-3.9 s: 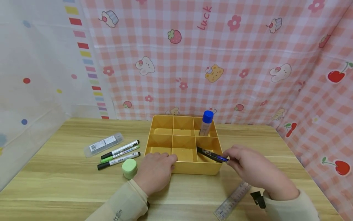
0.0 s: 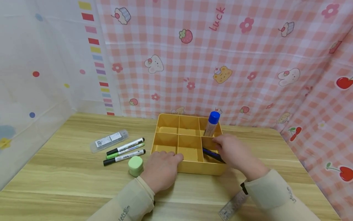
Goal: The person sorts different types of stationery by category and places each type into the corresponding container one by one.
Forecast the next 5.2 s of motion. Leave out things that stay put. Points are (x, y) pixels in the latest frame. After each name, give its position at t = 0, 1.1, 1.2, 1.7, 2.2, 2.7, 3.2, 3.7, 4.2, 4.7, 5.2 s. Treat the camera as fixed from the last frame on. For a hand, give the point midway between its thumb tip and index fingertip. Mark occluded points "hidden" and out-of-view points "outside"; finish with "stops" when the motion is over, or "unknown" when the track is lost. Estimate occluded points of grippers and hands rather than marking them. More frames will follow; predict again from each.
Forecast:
clear plastic ruler: (233, 204) (233, 204) (233, 204) (234, 205) (231, 207) (229, 206) (229, 204) (226, 198) (226, 194) (226, 194) (222, 187)
clear plastic ruler: (232, 206) (232, 206) (232, 206) (232, 207) (229, 209) (227, 208) (227, 206) (225, 200) (225, 196) stops
right hand: (211, 144) (232, 196) (230, 198) (230, 199) (231, 196) (230, 197) (230, 196) (230, 192) (232, 190) (231, 188) (225, 186)

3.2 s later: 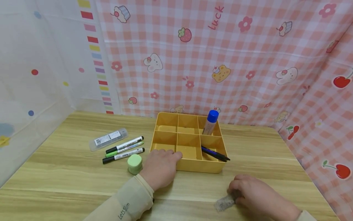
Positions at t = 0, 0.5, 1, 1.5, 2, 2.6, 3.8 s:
clear plastic ruler: (227, 201) (225, 196) (225, 192) (225, 192) (220, 184) (217, 179) (208, 156)
clear plastic ruler: (226, 203) (223, 196) (224, 193) stops
right hand: (229, 193) (228, 190) (230, 188) (229, 186) (223, 183) (218, 180) (210, 163)

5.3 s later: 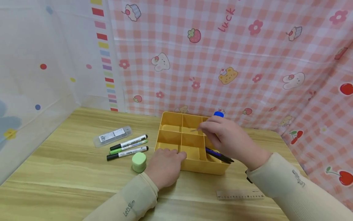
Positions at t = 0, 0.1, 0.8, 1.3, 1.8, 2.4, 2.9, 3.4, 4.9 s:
clear plastic ruler: (196, 130) (195, 130) (190, 134) (190, 139) (193, 138) (193, 139) (193, 139) (191, 136) (192, 135)
right hand: (199, 132) (198, 131) (190, 133) (190, 136) (191, 135) (192, 135) (192, 135) (192, 134) (218, 195)

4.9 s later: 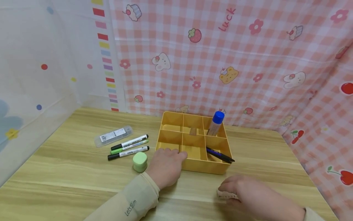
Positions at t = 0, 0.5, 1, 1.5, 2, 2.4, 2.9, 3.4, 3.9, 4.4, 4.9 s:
clear plastic ruler: (228, 195) (224, 195) (224, 195) (224, 195) (224, 196) (222, 189) (219, 173) (208, 157) (193, 136) (188, 132) (190, 137)
right hand: (219, 194) (221, 194) (221, 195) (222, 192) (223, 194) (221, 187) (218, 174) (208, 158) (196, 136) (186, 126) (188, 132)

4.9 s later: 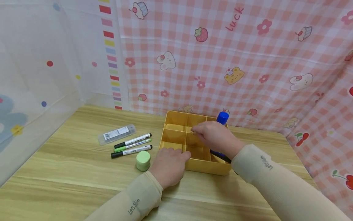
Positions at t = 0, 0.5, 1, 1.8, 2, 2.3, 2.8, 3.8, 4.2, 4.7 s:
left hand: (184, 159) (183, 159) (184, 159) (184, 159) (183, 159) (183, 159) (183, 159) (184, 158) (184, 158) (180, 148)
right hand: (192, 132) (193, 135) (195, 135) (210, 134) (213, 133) (222, 132) (225, 140) stops

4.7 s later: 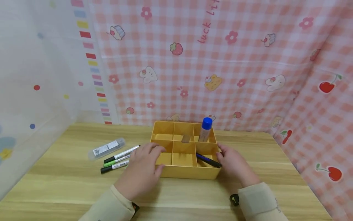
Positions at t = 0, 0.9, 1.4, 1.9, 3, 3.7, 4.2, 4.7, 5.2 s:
light green pencil sharpener: hidden hidden (138, 172) (139, 158) (168, 157) (172, 157) (172, 156) (175, 154) (181, 157)
left hand: (165, 156) (146, 170) (142, 166) (145, 154) (171, 153) (175, 152) (176, 152) (177, 150) (184, 153)

